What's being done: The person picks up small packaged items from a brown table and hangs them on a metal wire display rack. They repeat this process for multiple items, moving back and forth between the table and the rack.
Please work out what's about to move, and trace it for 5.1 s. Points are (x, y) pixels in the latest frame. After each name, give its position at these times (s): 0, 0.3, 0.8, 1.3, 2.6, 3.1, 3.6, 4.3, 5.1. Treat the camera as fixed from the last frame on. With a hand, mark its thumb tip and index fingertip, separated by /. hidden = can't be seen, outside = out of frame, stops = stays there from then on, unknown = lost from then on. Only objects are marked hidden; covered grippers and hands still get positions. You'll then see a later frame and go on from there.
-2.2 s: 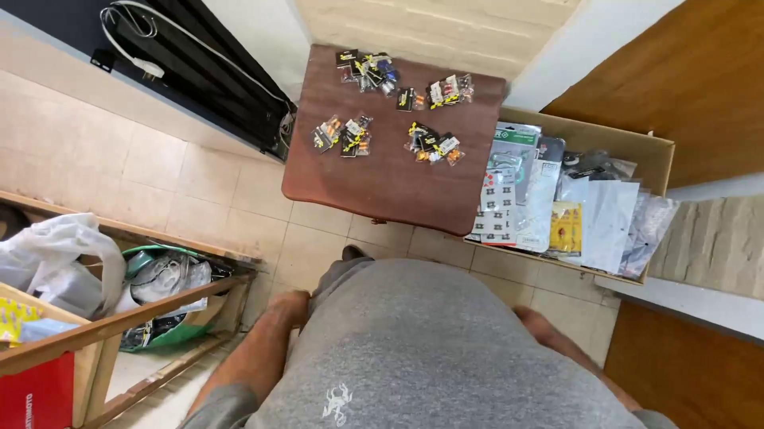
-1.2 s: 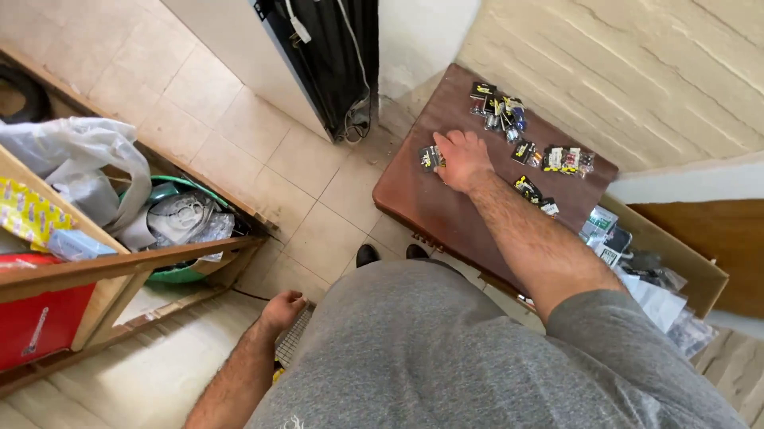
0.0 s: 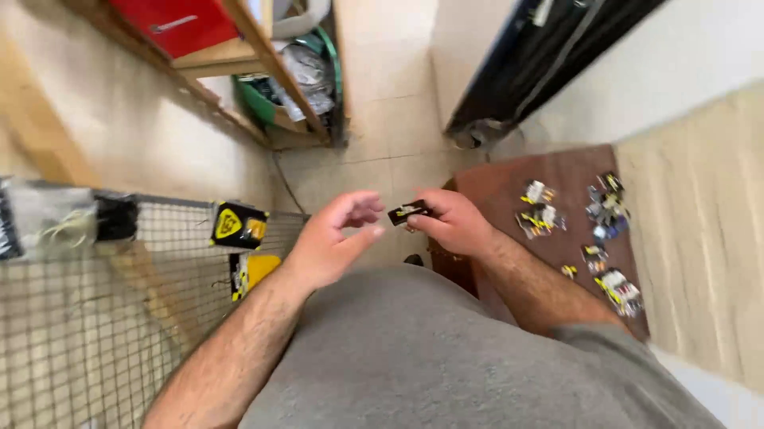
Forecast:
black-card packet of amber bulbs: (408, 216) (491, 259) (502, 248) stops
small black and yellow packet: hidden hidden (548, 218) (535, 196) outside outside outside hidden hidden
small black and yellow packet: hidden hidden hidden hidden hidden hidden hidden (525, 205) (552, 209)
left hand: (380, 232)/(377, 195) (342, 267)/(349, 248) (367, 274)/(374, 257) (356, 259)/(360, 239) outside outside outside (309, 270)/(314, 252) (457, 247)/(463, 235)
right hand: (407, 216)/(413, 219) (491, 262)/(499, 262) (546, 229)/(556, 205) (545, 195)/(540, 198) outside outside outside (407, 242)/(407, 235) (542, 234)/(544, 213)

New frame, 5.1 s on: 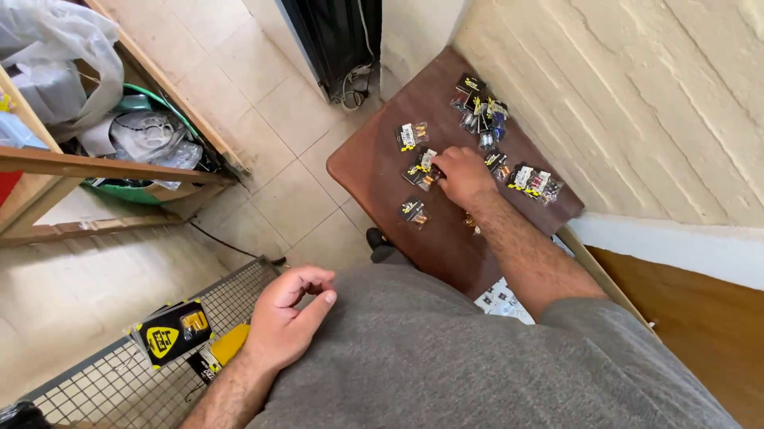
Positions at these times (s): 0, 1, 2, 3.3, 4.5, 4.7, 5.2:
small black and yellow packet: (430, 162) outside outside hidden hidden hidden outside
black-card packet of orange bulbs: (418, 176) (418, 176) (418, 176) (418, 176) (415, 163) (332, 185) outside
left hand: (333, 293)/(332, 278) outside outside (178, 389)/(177, 367) (238, 334)/(237, 319) (198, 331)/(196, 317) outside
right hand: (442, 182)/(433, 161) outside outside (345, 225)/(344, 216) (416, 165)/(423, 173) (327, 191)/(327, 190) outside

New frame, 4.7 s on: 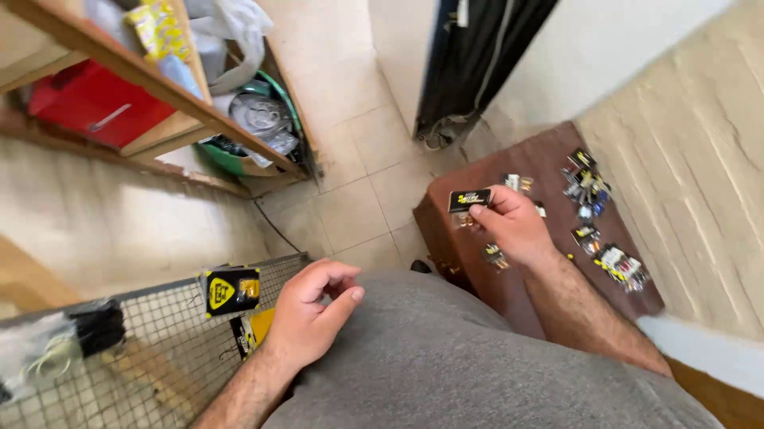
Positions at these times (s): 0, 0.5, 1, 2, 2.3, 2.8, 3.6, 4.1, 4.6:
black-card packet of orange bulbs: (469, 206) (151, 337) outside outside outside outside outside outside hidden
barcode packet of dark bulbs: (538, 210) (538, 210) (538, 210) (538, 210) (538, 210) (520, 212) (285, 243) outside outside
left hand: (358, 288)/(359, 276) (114, 376)/(116, 374) outside (92, 428)/(80, 418) (275, 325)/(272, 313) (404, 281)/(407, 269) (240, 253)/(248, 256) outside outside
right hand: (472, 209)/(473, 209) (160, 342)/(118, 308) outside (141, 329)/(129, 323) (396, 243)/(396, 239) (523, 212)/(549, 204) (284, 237)/(293, 254) outside outside

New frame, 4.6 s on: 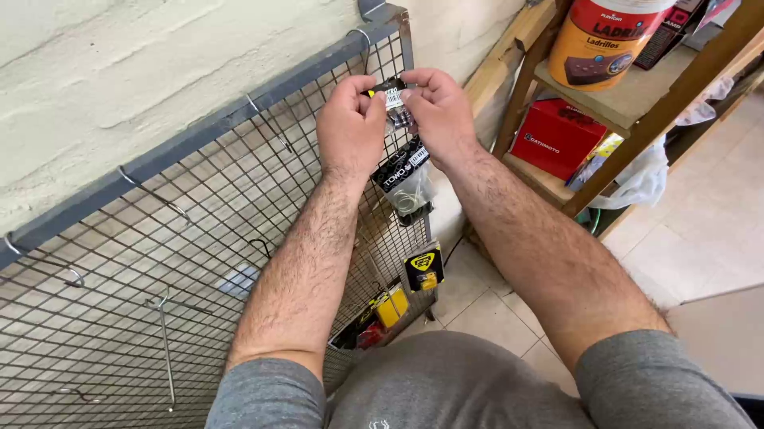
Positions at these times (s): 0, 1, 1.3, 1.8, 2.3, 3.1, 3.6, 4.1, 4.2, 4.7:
barcode packet of dark bulbs: (390, 101) hidden hidden hidden (434, 109) hidden hidden hidden hidden hidden
barcode packet of amber bulbs: outside outside outside outside (610, 370) (394, 77) (388, 93) (391, 81) stops
left hand: (380, 93)/(379, 87) (567, 388)/(577, 376) outside outside (605, 364)/(606, 363) (378, 79)/(381, 68) (373, 102)/(371, 88) (533, 320)/(535, 306) (550, 345)/(556, 335) outside
right hand: (402, 94)/(401, 79) outside outside outside (629, 377)/(632, 374) (404, 66)/(402, 52) (398, 103)/(393, 82) (594, 416)/(597, 410) outside outside

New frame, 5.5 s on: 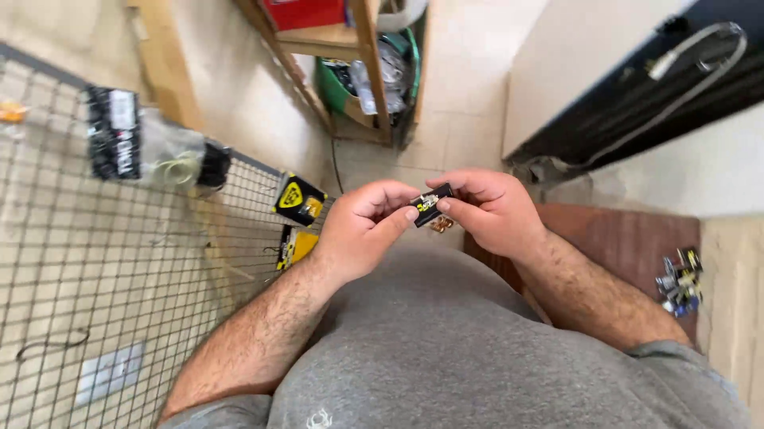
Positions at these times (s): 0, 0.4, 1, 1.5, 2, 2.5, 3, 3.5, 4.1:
black-card packet of amber bulbs: (433, 207) (250, 223) outside outside outside outside outside stops
left hand: (415, 210)/(420, 196) (217, 223)/(220, 221) outside outside outside outside (338, 209)/(341, 188) (514, 275)/(523, 268) (547, 312)/(552, 304)
right hand: (438, 204)/(430, 186) (235, 217)/(208, 201) outside outside outside outside (449, 235)/(447, 228) (551, 353)/(552, 347) (678, 374)/(706, 362)

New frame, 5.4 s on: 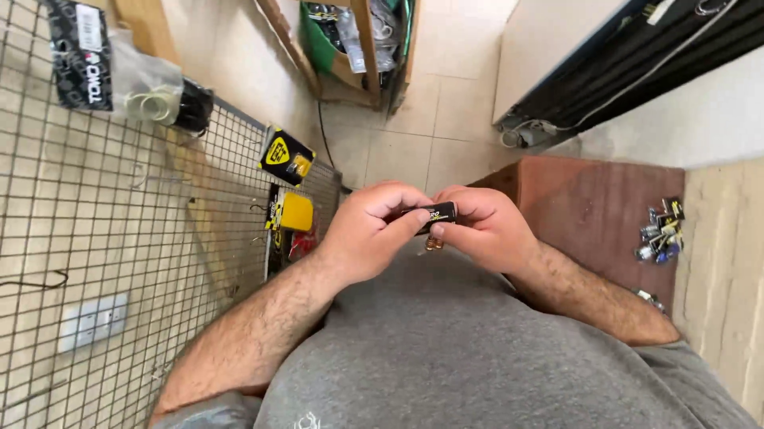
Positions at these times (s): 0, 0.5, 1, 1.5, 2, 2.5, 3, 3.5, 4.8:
black Nitro bulb packet: (434, 222) (370, 223) (4, 185) outside outside hidden hidden hidden hidden
bunch of white-label packets: (650, 314) (650, 314) (650, 314) (650, 314) (650, 314) (650, 314) (652, 307) (646, 300) (572, 213)
left hand: (425, 212)/(432, 205) (320, 238)/(320, 238) outside outside outside (402, 200)/(399, 201) (501, 223)/(504, 217) (481, 217)/(485, 211) (486, 219)/(488, 209)
right hand: (427, 232)/(438, 239) (338, 248)/(354, 249) outside outside (91, 177)/(36, 150) (534, 216)/(537, 205) (668, 304)/(702, 319) (649, 293)/(673, 295) (604, 213)/(617, 212)

